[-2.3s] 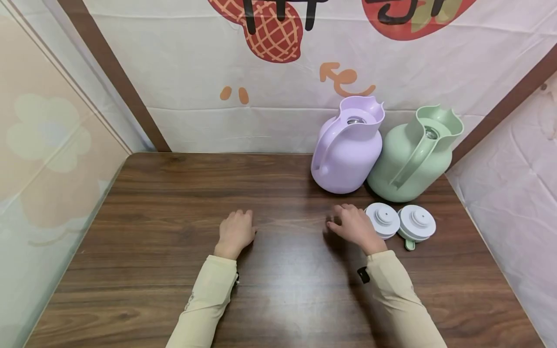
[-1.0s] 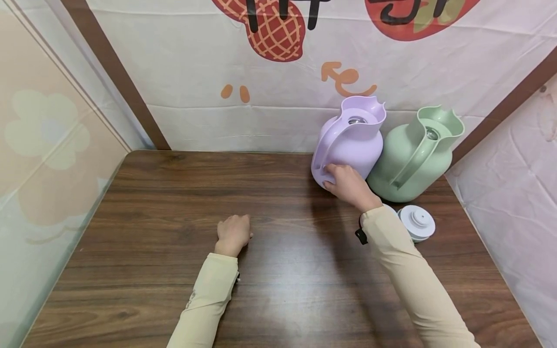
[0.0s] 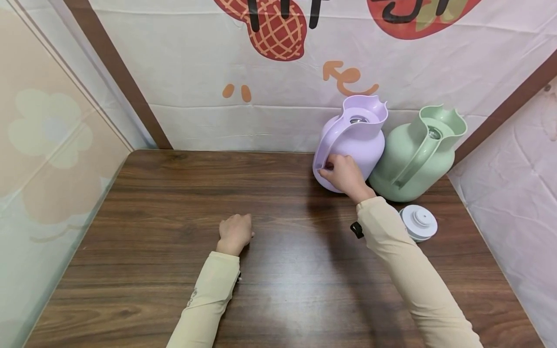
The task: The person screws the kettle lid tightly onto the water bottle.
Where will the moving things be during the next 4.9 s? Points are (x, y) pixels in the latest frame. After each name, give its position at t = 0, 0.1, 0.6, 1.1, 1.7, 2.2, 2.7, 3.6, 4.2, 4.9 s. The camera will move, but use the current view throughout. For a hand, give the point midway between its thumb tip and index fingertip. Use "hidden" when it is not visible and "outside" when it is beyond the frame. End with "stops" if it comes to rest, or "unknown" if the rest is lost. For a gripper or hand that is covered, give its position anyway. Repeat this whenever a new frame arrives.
purple thermos kettle: (349, 149) (349, 149) (348, 149) (344, 148) (335, 150) (323, 155) (312, 159) (289, 167) stops
left hand: (240, 230) (241, 230) (240, 229) (241, 228) (241, 228) (240, 228) (240, 228) (240, 229) (240, 228) (259, 213)
right hand: (310, 170) (310, 170) (312, 172) (316, 175) (312, 182) (302, 190) (293, 196) (276, 208) stops

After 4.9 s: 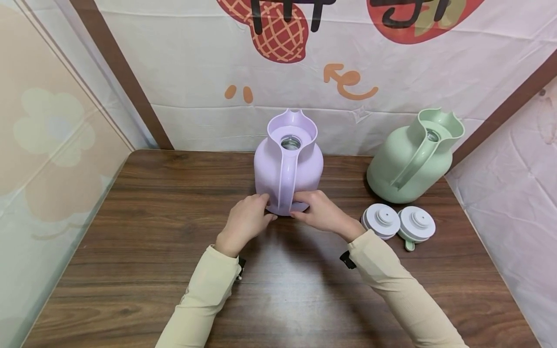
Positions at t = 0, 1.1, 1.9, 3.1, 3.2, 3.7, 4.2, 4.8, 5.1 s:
purple and white kettle lid: (381, 221) (381, 221) (378, 223) (379, 223) (378, 223) (372, 223) (368, 214) (364, 195) (362, 184)
right hand: (276, 209) (339, 201) (360, 213) (362, 216) (362, 216) (358, 216) (357, 208) (355, 188) (355, 177)

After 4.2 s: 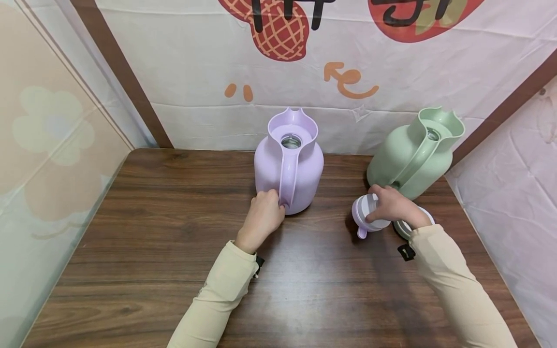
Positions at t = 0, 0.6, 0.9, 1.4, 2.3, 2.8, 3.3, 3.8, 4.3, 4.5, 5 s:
purple and white kettle lid: (370, 213) (365, 192) (364, 181) (364, 155) (344, 115) (325, 104) (306, 102) (292, 109) (290, 116) (290, 117) (292, 120)
right hand: (357, 207) (355, 187) (356, 176) (356, 148) (337, 109) (319, 98) (302, 96) (288, 104) (286, 112) (287, 115) (291, 120)

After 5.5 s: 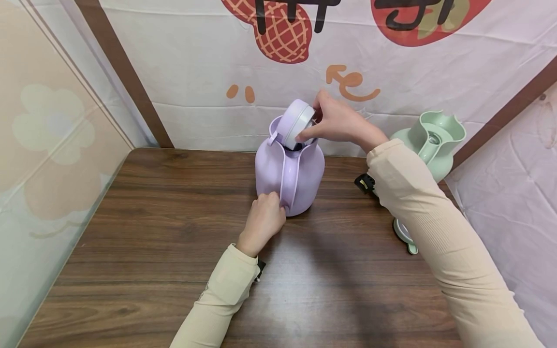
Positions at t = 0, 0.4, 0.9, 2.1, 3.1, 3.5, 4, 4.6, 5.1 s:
right hand: (296, 126) (297, 127) (296, 120) (283, 119) (291, 125) (290, 124) stops

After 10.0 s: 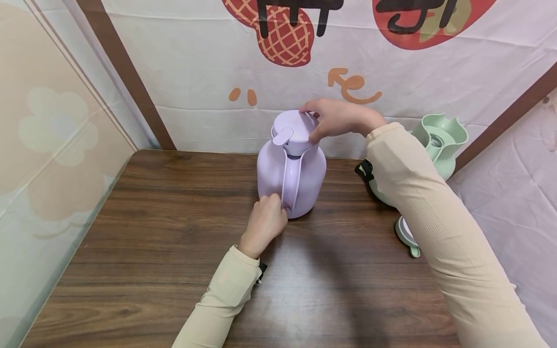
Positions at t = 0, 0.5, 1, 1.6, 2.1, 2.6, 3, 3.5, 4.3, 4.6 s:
right hand: (293, 126) (295, 128) (294, 133) (300, 140) (300, 133) (295, 128) (296, 130) (299, 138) (298, 128) (298, 129)

